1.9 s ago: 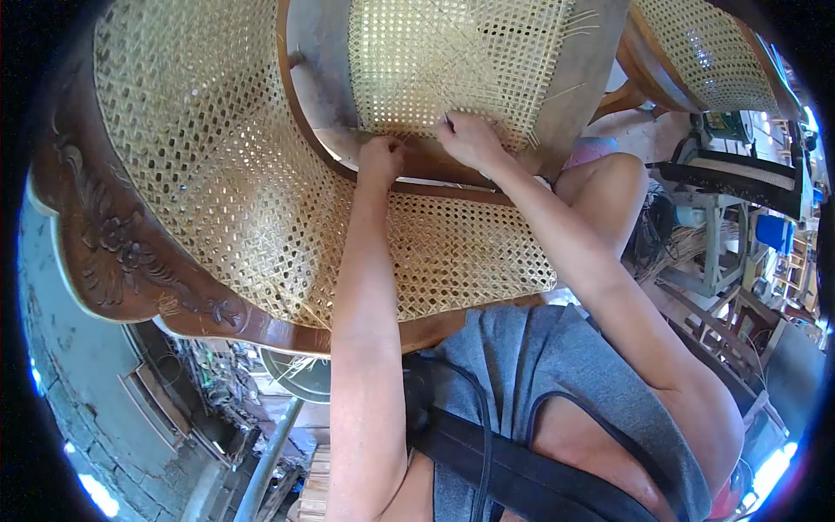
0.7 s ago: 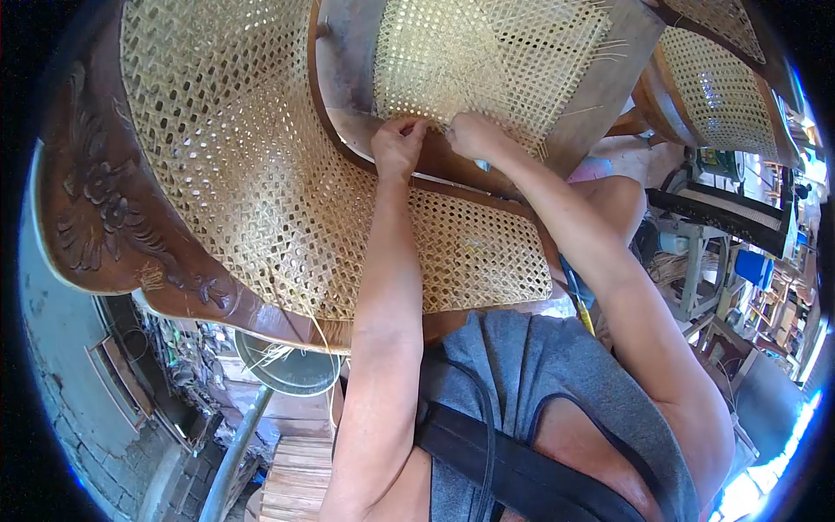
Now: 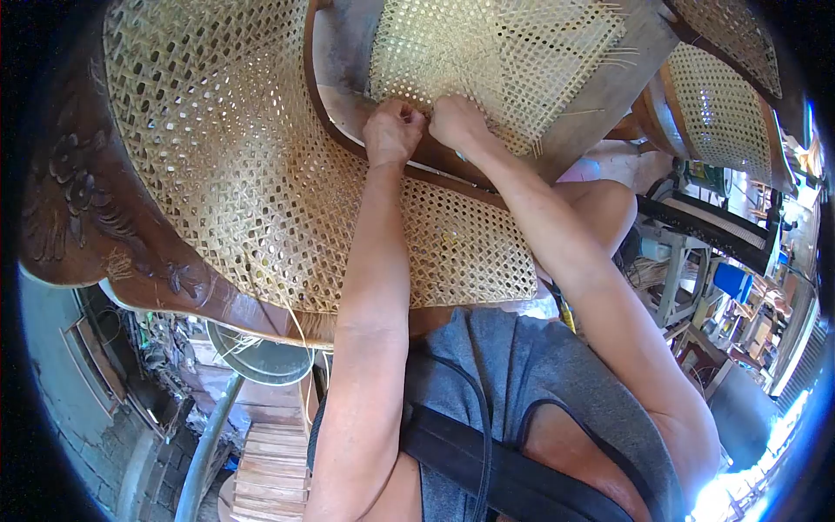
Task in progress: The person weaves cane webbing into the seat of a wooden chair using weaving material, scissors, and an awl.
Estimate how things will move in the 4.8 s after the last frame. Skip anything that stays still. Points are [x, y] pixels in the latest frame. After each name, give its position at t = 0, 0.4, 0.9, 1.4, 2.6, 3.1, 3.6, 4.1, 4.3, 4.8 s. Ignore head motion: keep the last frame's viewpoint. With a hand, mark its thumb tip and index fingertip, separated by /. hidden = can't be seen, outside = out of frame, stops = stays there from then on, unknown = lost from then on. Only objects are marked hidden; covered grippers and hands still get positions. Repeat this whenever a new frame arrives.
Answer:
metal awl with light blue handle: [459, 153] [463, 140] [484, 159] [551, 155] [475, 141] [554, 158] [461, 106] [554, 75] [567, 79] [608, 75]
long thin cane strand: [425, 116] [419, 111] [433, 116] [491, 97] [439, 107] [475, 109] [407, 122] [470, 97] [481, 93] [504, 89]
left hand: [413, 111]/[406, 112] [412, 109]/[410, 106] [424, 115]/[419, 109] [471, 102]/[467, 91] [431, 109]/[428, 108] [426, 113]/[423, 111] [384, 131]/[382, 139] [403, 121]/[398, 122] [404, 117]/[399, 118] [419, 105]/[410, 105]
right hand: [438, 122]/[443, 115] [444, 122]/[447, 118] [453, 118]/[463, 123] [508, 96]/[521, 108] [450, 115]/[458, 115] [523, 106]/[531, 116] [445, 105]/[445, 99] [553, 79]/[556, 72] [562, 78]/[562, 74] [593, 67]/[589, 66]

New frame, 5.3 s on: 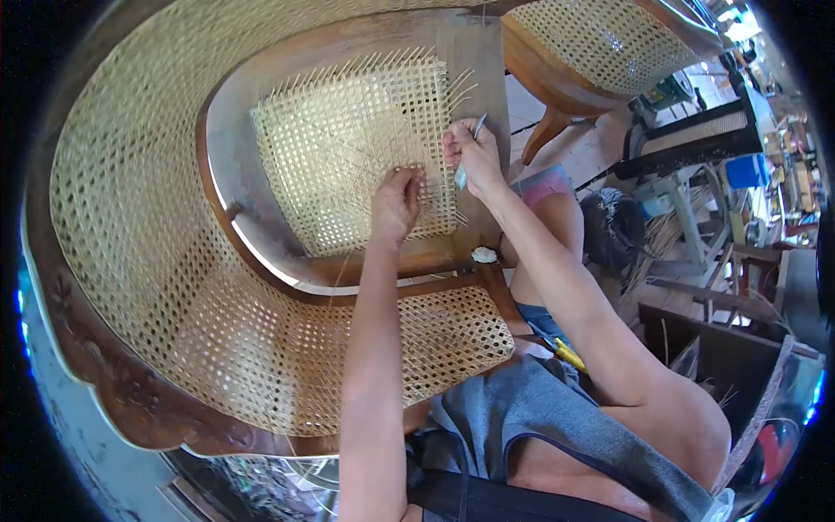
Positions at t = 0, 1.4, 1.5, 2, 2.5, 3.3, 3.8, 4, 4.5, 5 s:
metal awl with light blue handle: [470, 147] [390, 248] [387, 236] [367, 235] [365, 239] [388, 248] [390, 249] [390, 247] [383, 236] [377, 226]
long thin cane strand: [425, 164] [344, 224] [354, 233] [357, 242] [357, 237] [355, 238] [361, 234] [360, 233] [373, 217] [359, 231]
left hand: [415, 180]/[417, 175] [345, 227]/[341, 218] [354, 238]/[349, 233] [352, 243]/[349, 243] [355, 239]/[354, 237] [352, 240]/[347, 237] [358, 236]/[355, 238] [357, 236]/[354, 236] [362, 239]/[353, 232] [355, 230]/[359, 227]
right hand: [455, 124]/[449, 131] [392, 250]/[384, 235] [393, 241]/[392, 235] [380, 235]/[384, 232] [379, 244]/[386, 238] [377, 244]/[387, 244] [377, 243]/[386, 246] [375, 242]/[386, 243] [399, 210]/[416, 207] [378, 226]/[396, 224]

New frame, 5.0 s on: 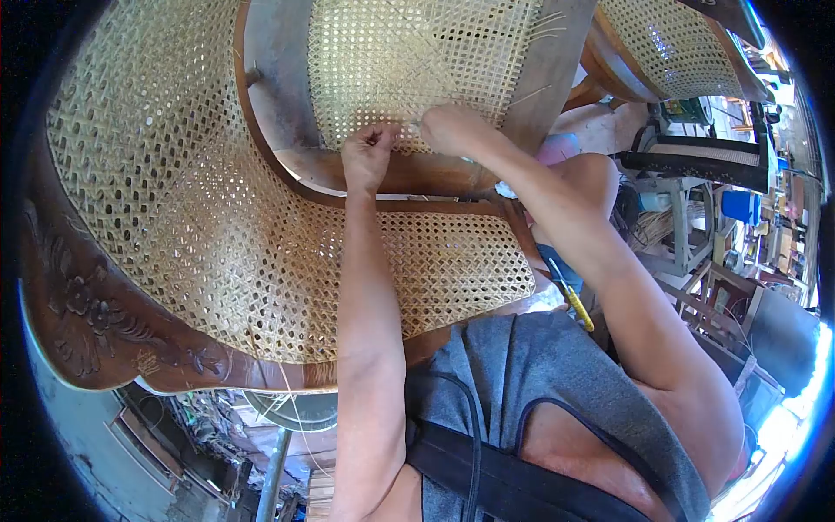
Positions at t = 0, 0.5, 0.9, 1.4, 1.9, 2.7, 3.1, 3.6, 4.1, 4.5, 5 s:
metal awl with light blue handle: [417, 127] [408, 127] [450, 149] [518, 149] [485, 154] [458, 147] [459, 152] [421, 121] [458, 140] [458, 139] [458, 150]
long thin cane strand: [398, 127] [396, 127] [405, 127] [429, 117] [425, 118] [361, 189] stops
left hand: [395, 124]/[397, 123] [396, 128]/[387, 127] [400, 129]/[395, 130] [402, 135]/[395, 132] [412, 116]/[412, 117] [414, 124]/[406, 122] [402, 123]/[399, 123] [408, 124]/[403, 123] stops
right hand: [420, 126]/[437, 131] [425, 134]/[426, 132] [427, 133]/[430, 130] [475, 98]/[487, 109] [442, 118]/[451, 124] [432, 129]/[438, 125] [438, 131]/[441, 127] [440, 133]/[440, 129] [433, 127]/[438, 121] [430, 122]/[439, 118] [427, 123]/[436, 120]

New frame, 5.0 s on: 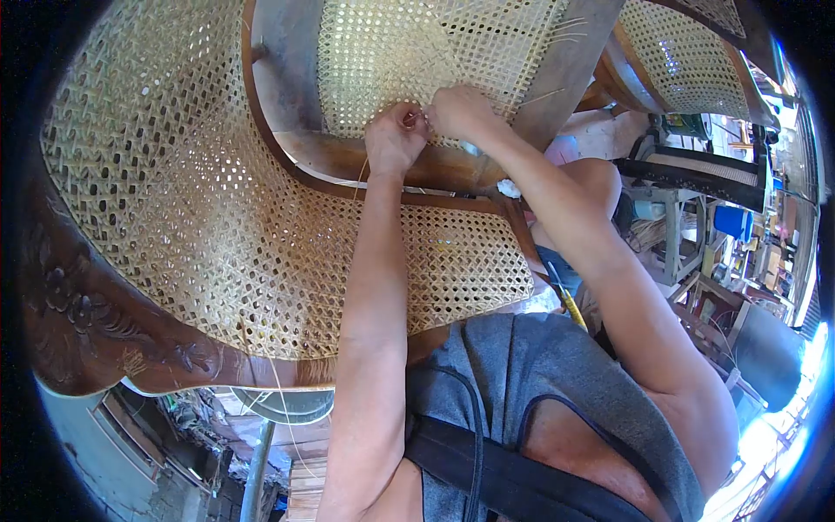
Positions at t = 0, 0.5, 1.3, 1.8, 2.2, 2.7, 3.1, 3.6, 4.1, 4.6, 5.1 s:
metal awl with light blue handle: [466, 145] [459, 165] [473, 99] [467, 106] [463, 111] [458, 117] [446, 108] [440, 106] [442, 104] stops
long thin cane strand: [359, 180] [360, 177] [427, 114] [455, 92] [388, 161] [415, 105] [420, 110] [363, 179] [416, 108] [379, 159] [371, 161]
left hand: [421, 117]/[414, 112] [415, 113]/[411, 109] [407, 127]/[402, 130] [408, 124]/[400, 124] [480, 95]/[474, 89] [417, 110]/[407, 106] [423, 112]/[411, 110] [421, 111]/[406, 110] [420, 109]/[410, 107] [469, 105]/[474, 96] [434, 103]/[431, 108]
right hand: [437, 115]/[446, 113] [434, 117]/[444, 127] [461, 100]/[458, 108] [522, 76]/[525, 70] [550, 75]/[549, 66] [465, 121]/[467, 123] [469, 116]/[468, 116] [449, 105]/[466, 108] [441, 107]/[458, 110] [494, 99]/[513, 108] [465, 112]/[466, 111]

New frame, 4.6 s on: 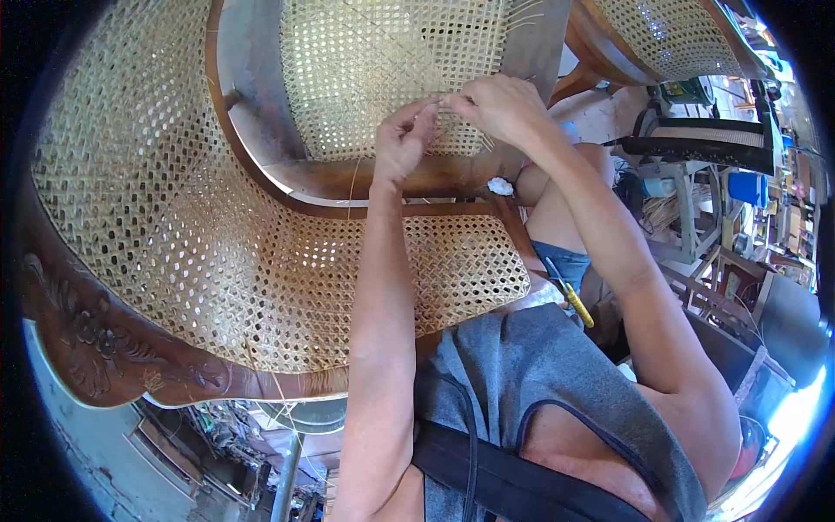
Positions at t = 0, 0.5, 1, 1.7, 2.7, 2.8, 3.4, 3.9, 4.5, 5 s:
metal awl with light blue handle: [413, 114] [414, 112] [420, 111] hidden hidden [538, 59] [433, 104] [420, 106] hidden hidden
left hand: [433, 113]/[436, 102] [404, 115]/[402, 120] [408, 115]/[402, 114] [413, 119]/[404, 112] [421, 115]/[414, 106] [475, 84]/[465, 71] [407, 108]/[401, 110] [416, 113]/[407, 111] [416, 109]/[407, 108] [445, 96]/[444, 93]
right hand: [453, 102]/[477, 107] [433, 119]/[436, 117] [438, 117]/[440, 114] [473, 92]/[481, 100] [518, 60]/[528, 58] [519, 68]/[531, 64] [449, 112]/[452, 111] [439, 111]/[437, 108] [440, 102]/[444, 101] [467, 88]/[482, 99]

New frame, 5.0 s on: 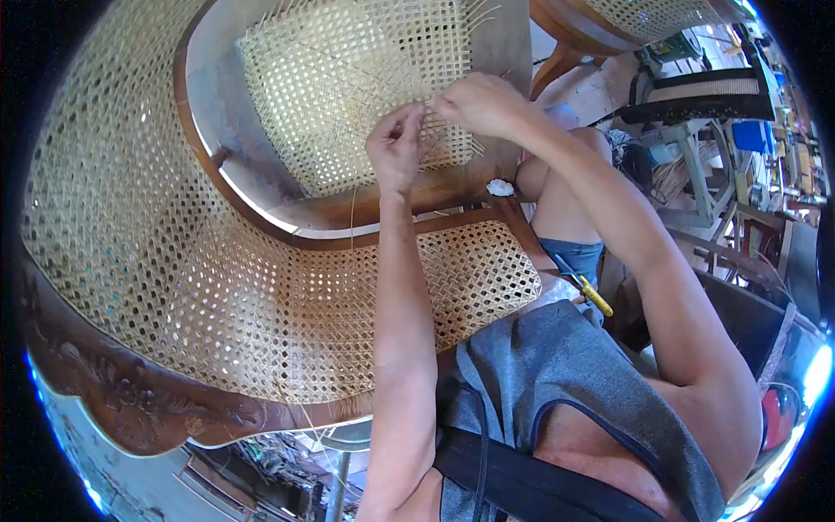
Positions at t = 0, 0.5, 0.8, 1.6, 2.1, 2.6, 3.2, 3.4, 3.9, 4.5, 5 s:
metal awl with light blue handle: hidden [405, 118] [463, 133] [445, 88] [460, 85] [480, 80] [424, 105] [413, 106] [461, 120] [500, 37] [454, 85]
long thin cane strand: [354, 209] [353, 209] [352, 210] [357, 205] [361, 210] [384, 220] [350, 211] [350, 209] [347, 212] [355, 214] [354, 216]
left hand: [419, 115]/[419, 111] [402, 120]/[398, 124] [405, 121]/[402, 123] [402, 128]/[391, 120] [413, 139]/[404, 129] [455, 105]/[454, 103] [402, 113]/[394, 119] [401, 112]/[389, 116] [410, 109]/[402, 111] [422, 109]/[414, 99] [410, 89]/[402, 87]
right hand: [438, 103]/[458, 109] [423, 123]/[426, 120] [430, 123]/[432, 118] [439, 98]/[450, 92] [495, 60]/[494, 56] [484, 96]/[484, 88] [443, 114]/[441, 111] [435, 116]/[433, 112] [435, 110]/[444, 111] [502, 37]/[517, 53] [459, 87]/[468, 94]

